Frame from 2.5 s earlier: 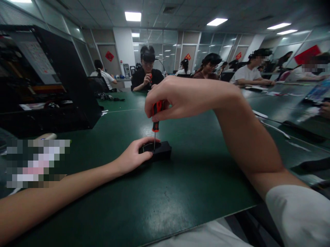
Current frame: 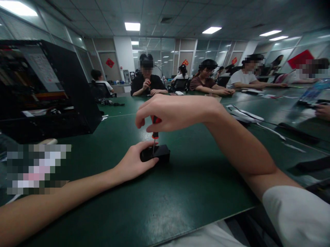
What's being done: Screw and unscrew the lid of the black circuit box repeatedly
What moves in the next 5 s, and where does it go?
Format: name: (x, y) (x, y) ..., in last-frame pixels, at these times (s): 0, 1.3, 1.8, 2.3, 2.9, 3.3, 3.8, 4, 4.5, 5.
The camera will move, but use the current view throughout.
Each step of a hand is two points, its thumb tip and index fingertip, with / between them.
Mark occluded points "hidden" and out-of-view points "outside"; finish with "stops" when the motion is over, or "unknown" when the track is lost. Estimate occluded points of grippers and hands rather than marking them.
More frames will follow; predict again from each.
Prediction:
orange and black screwdriver: (155, 131) (175, 129) (189, 144) (187, 146) (181, 154) (181, 147) (177, 146) (171, 150) (174, 146) (172, 149)
black circuit box with green board: (156, 154) (151, 157) (151, 157) (151, 159) stops
left hand: (158, 158)/(159, 144) (156, 159)/(155, 150) (157, 160)/(156, 150) (157, 160)/(156, 151) (157, 161)/(156, 151) (157, 161)/(156, 151) (157, 160)/(156, 150) (157, 161)/(157, 150) (157, 160)/(159, 150) (157, 160)/(155, 147)
right hand: (149, 131)/(143, 132) (177, 135)/(175, 136) (186, 150)/(183, 147) (182, 154)/(178, 149) (179, 161)/(174, 155) (179, 154)/(176, 148) (176, 149)/(173, 144) (170, 153)/(168, 149) (174, 150)/(169, 145) (171, 153)/(166, 147)

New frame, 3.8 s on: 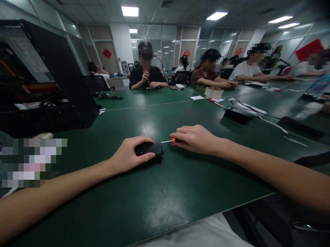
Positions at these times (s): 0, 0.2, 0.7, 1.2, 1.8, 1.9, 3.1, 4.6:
orange and black screwdriver: (176, 140) (169, 144) (172, 140) (171, 143) (171, 141) (169, 141) (162, 161) (162, 161)
black circuit box with green board: (150, 152) (149, 153) (149, 153) (149, 155) (146, 153) (146, 153) (184, 128) (270, 135)
flat black box lid: (149, 148) (148, 149) (149, 148) (147, 147) (134, 131) (132, 132) (140, 132) (149, 150)
left hand: (155, 154)/(154, 145) (155, 155)/(155, 145) (155, 154)/(157, 144) (154, 154)/(153, 141) (132, 121)/(143, 130) (128, 121)/(141, 128) (137, 124)/(146, 131) (146, 157)/(157, 136)
right hand: (174, 143)/(171, 139) (168, 148)/(166, 144) (172, 144)/(168, 140) (170, 148)/(164, 142) (171, 144)/(166, 140) (171, 145)/(165, 141) (184, 137)/(178, 116) (157, 155)/(152, 147)

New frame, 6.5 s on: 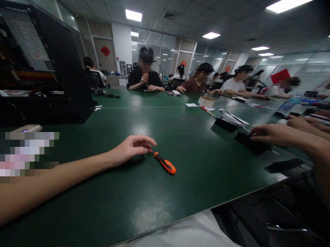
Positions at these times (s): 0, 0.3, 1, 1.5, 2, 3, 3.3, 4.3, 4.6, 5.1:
orange and black screwdriver: (160, 159) (160, 159) (160, 159) (160, 159) (160, 159) (160, 159) (160, 159) (160, 159) (160, 159) (154, 172)
closed black circuit box: (226, 124) (226, 124) (226, 124) (226, 124) (226, 124) (226, 124) (226, 125) (145, 144) (148, 152) (155, 154)
left hand: (149, 152)/(155, 146) (149, 152)/(155, 147) (150, 152)/(156, 148) (150, 153)/(154, 153) (151, 152)/(153, 152) (149, 152)/(154, 151) (148, 148)/(153, 144) (145, 138)/(145, 126) (154, 161)/(162, 142) (157, 160)/(160, 148)
right hand: (251, 140)/(252, 138) (246, 126)/(246, 127) (233, 127)/(239, 132) (232, 127)/(245, 132) (248, 126)/(249, 131) (237, 121)/(240, 124) (225, 121)/(232, 120) (150, 150)/(146, 141) (155, 170)/(153, 159) (166, 182)/(160, 181)

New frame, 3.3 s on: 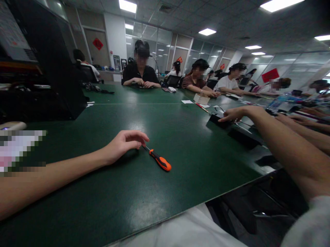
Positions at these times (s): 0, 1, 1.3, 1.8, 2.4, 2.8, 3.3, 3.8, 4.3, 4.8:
orange and black screwdriver: (156, 156) (156, 156) (156, 156) (149, 169) (162, 122) (160, 116) (157, 120) (156, 120) (157, 120) (154, 120)
closed black circuit box: (220, 121) (139, 141) (142, 150) (150, 151) (149, 144) stops
left hand: (143, 145)/(148, 142) (140, 135)/(140, 123) (149, 158)/(157, 139) (152, 157)/(156, 145) (151, 151)/(149, 144) (149, 154)/(147, 138) (145, 156)/(145, 149) stops
right hand: (219, 118)/(226, 117) (145, 148)/(141, 138) (150, 167)/(149, 156) (162, 179)/(156, 178) (159, 114)/(165, 113) (161, 108)/(160, 104) (158, 104)/(160, 108) (157, 101)/(161, 107) (159, 113)/(156, 109) (151, 118)/(146, 120)

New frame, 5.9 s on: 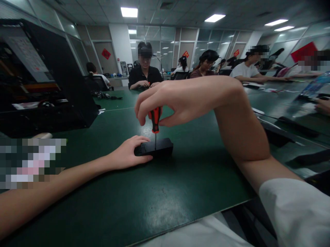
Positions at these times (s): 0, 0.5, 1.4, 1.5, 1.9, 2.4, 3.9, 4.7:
orange and black screwdriver: (156, 126) (155, 126) (155, 126) (153, 125) (155, 124) (164, 116) stops
right hand: (157, 128)/(144, 128) (155, 130)/(145, 127) (149, 126)/(146, 129) (151, 127)/(145, 131) (152, 125)/(146, 129) (161, 114)/(160, 114) (165, 115)/(156, 115) (160, 115)/(161, 114)

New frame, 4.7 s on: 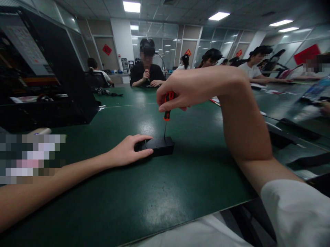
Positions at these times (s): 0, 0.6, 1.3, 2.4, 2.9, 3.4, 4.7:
orange and black screwdriver: (167, 114) (168, 113) (164, 114) (168, 114) (174, 119) (171, 123) (174, 123)
closed black circuit box: (156, 146) (156, 146) (157, 146) (156, 146) (153, 147) (153, 147) (149, 148)
right hand: (162, 112)/(163, 112) (166, 116)/(158, 111) (165, 113)/(158, 113) (170, 113)/(162, 118) (176, 123)/(173, 124) (169, 127)/(176, 123) (175, 131)/(173, 130)

